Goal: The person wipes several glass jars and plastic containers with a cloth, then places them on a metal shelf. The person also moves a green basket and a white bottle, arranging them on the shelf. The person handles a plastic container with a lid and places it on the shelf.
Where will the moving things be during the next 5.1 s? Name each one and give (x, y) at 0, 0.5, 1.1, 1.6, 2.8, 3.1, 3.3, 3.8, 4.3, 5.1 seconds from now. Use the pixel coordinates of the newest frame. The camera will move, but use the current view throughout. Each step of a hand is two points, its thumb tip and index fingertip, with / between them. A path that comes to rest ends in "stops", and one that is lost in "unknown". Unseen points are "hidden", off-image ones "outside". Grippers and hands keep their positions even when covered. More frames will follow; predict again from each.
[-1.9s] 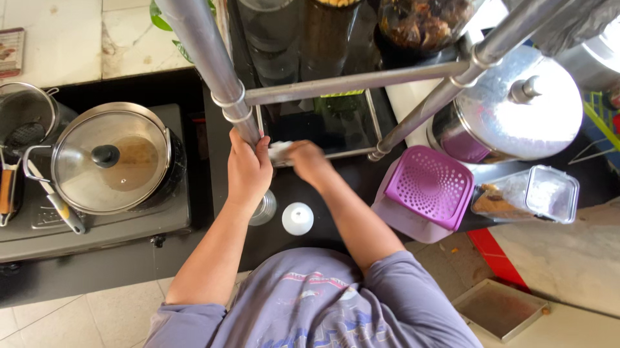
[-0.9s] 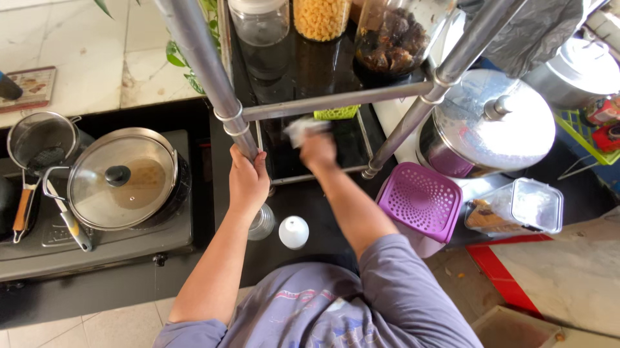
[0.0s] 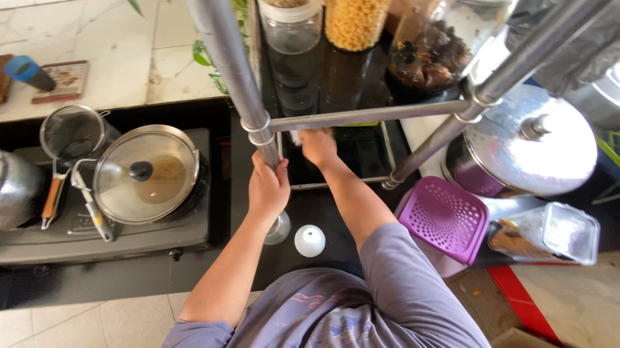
white wiping cloth: (297, 137) (325, 148) (358, 160) (356, 143) (330, 276) (292, 295) (272, 284) (238, 262) (220, 313) (281, 274)
ribbed clear glass jar: (278, 228) (278, 228) (278, 228) (278, 228) (278, 228) (264, 235) (255, 250) (257, 259) (259, 268) (260, 260)
left hand: (284, 161)/(269, 152) (284, 161)/(269, 151) (285, 162)/(268, 151) (284, 167)/(265, 156) (274, 270)/(221, 224) (272, 258)/(248, 231) (263, 275)/(238, 247) (259, 292)/(244, 269) (254, 290)/(243, 268) (274, 296)/(243, 259)
right hand: (306, 139)/(299, 132) (314, 131)/(321, 131) (354, 175)/(350, 165) (338, 154)/(342, 146) (335, 290)/(335, 281) (299, 309)/(298, 297) (276, 306)/(275, 291) (222, 299)/(223, 280) (234, 338)/(221, 334) (282, 282)/(281, 261)

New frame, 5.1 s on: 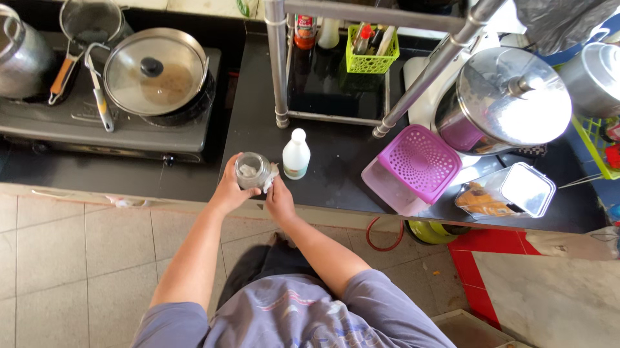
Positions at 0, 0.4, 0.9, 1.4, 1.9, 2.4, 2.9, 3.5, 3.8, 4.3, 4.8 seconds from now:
white wiping cloth: (270, 176) (257, 185) (248, 177) (249, 185) (255, 180) (249, 190) (270, 181) (246, 148) (224, 160) (251, 178) (247, 167)
ribbed clear glass jar: (252, 171) (251, 170) (253, 163) (258, 164) (257, 159) (256, 164) (243, 157) (246, 173) (248, 169) (252, 163) (243, 160)
left hand: (261, 193)/(240, 154) (256, 194)/(241, 152) (245, 184)/(252, 140) (239, 178)/(258, 132) (256, 175)/(241, 133) (244, 182)/(246, 135) (247, 170)/(227, 138) (239, 186)/(246, 150) (236, 184)/(246, 151) (239, 181)/(244, 145) (240, 183)/(239, 150)
right hand: (270, 184)/(273, 165) (260, 183)/(268, 158) (248, 174)/(266, 158) (248, 177)/(276, 159) (263, 173)/(278, 155) (253, 180)/(274, 156) (268, 184)/(268, 177) (238, 154)/(245, 146) (223, 166)/(223, 147) (252, 193)/(256, 172) (228, 197)/(245, 169)

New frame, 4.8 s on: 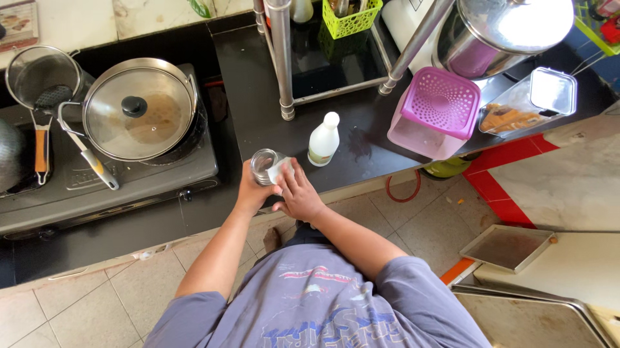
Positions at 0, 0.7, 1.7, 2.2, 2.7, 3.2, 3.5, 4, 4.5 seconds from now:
white wiping cloth: (279, 171) (314, 169) (429, 78) outside outside (365, 36) (346, 47) (356, 58) (385, 118)
ribbed clear glass jar: (266, 166) (274, 183) (376, 43) outside outside stops
white plastic bottle: (324, 140) (324, 140) (324, 140) (324, 140) (324, 140) (324, 140) (324, 140) (324, 140) (330, 126)
green basket of small condiment bottles: (351, 16) (351, 16) (351, 16) (351, 16) (351, 16) (360, 18) (361, 26) (371, 15) (401, 51)
left hand: (282, 189)/(264, 158) (287, 219)/(250, 159) (419, 92)/outside outside (398, 0)/outside (317, 94)/(318, 89) (316, 101)/(317, 97) (316, 95)/(317, 92) (353, 142)/(323, 104)
right hand: (272, 206)/(279, 174) (308, 195)/(301, 162) (400, 77)/(452, 28) outside outside (343, 41)/(352, 13) (342, 46)/(347, 35) (358, 57)/(357, 46) (386, 119)/(384, 105)

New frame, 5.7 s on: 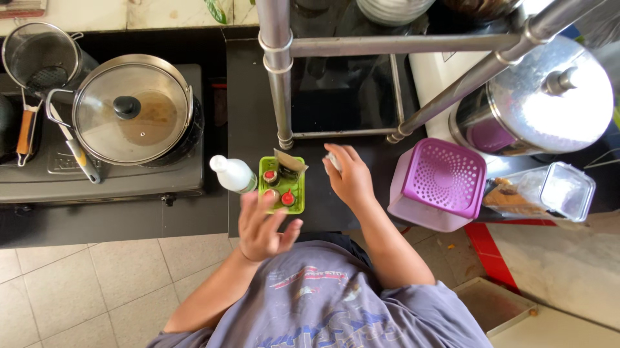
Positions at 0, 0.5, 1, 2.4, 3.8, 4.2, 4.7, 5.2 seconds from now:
white wiping cloth: (333, 161) hidden hidden (343, 166) hidden hidden (375, 157) (327, 109)
pink-capped squeeze bottle: hidden hidden hidden hidden (357, 120) (343, 169) stops
left hand: (299, 220)/(280, 204) (318, 169)/(298, 138) (307, 186)/(296, 164) (301, 166)/(306, 154) (314, 161)/(316, 150) (312, 171)/(314, 163) (293, 150)/(293, 139) (290, 109)/(263, 84)
right hand: (325, 159)/(327, 144) (285, 69)/(289, 60) (285, 68)/(289, 55) (348, 142)/(348, 136) (339, 128)/(365, 109) (332, 181)/(344, 158) (379, 156)/(383, 145) (318, 127)/(312, 119)

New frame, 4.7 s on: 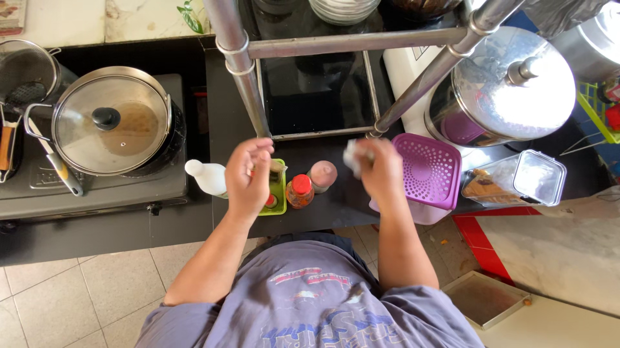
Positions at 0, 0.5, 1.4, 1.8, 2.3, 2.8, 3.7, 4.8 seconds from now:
white wiping cloth: (353, 157) (308, 110) hidden hidden hidden (305, 123) hidden (296, 116)
left hand: (266, 154)/(266, 143) (261, 113)/(232, 89) (257, 99)/(252, 91) (260, 96)/(254, 88) (266, 100)/(259, 93) (267, 96)/(260, 92) (265, 100)/(259, 94) (263, 96)/(250, 88)
right hand: (356, 156)/(359, 145) (299, 128)/(294, 121) (287, 58)/(289, 45) (251, 67)/(252, 53) (318, 46)/(334, 44) (308, 132)/(297, 131) (319, 51)/(323, 51) (311, 123)/(292, 122)

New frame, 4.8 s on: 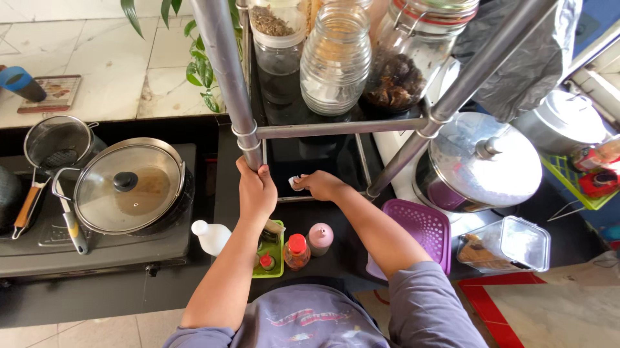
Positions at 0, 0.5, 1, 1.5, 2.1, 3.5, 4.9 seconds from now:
white wiping cloth: (294, 182) (298, 162) (301, 149) (280, 154) (280, 126) (361, 205) (366, 167)
left hand: (262, 163)/(252, 157) (264, 164)/(252, 157) (264, 156)/(255, 155) (264, 154)/(254, 154) (269, 159)/(258, 151) (269, 221)/(266, 207) (261, 261)/(260, 258)
right hand: (307, 188)/(291, 186) (300, 182)/(293, 164) (297, 169)/(297, 148) (281, 173)/(273, 156) (278, 143)/(278, 126) (373, 206)/(369, 198) (338, 184)/(354, 171)

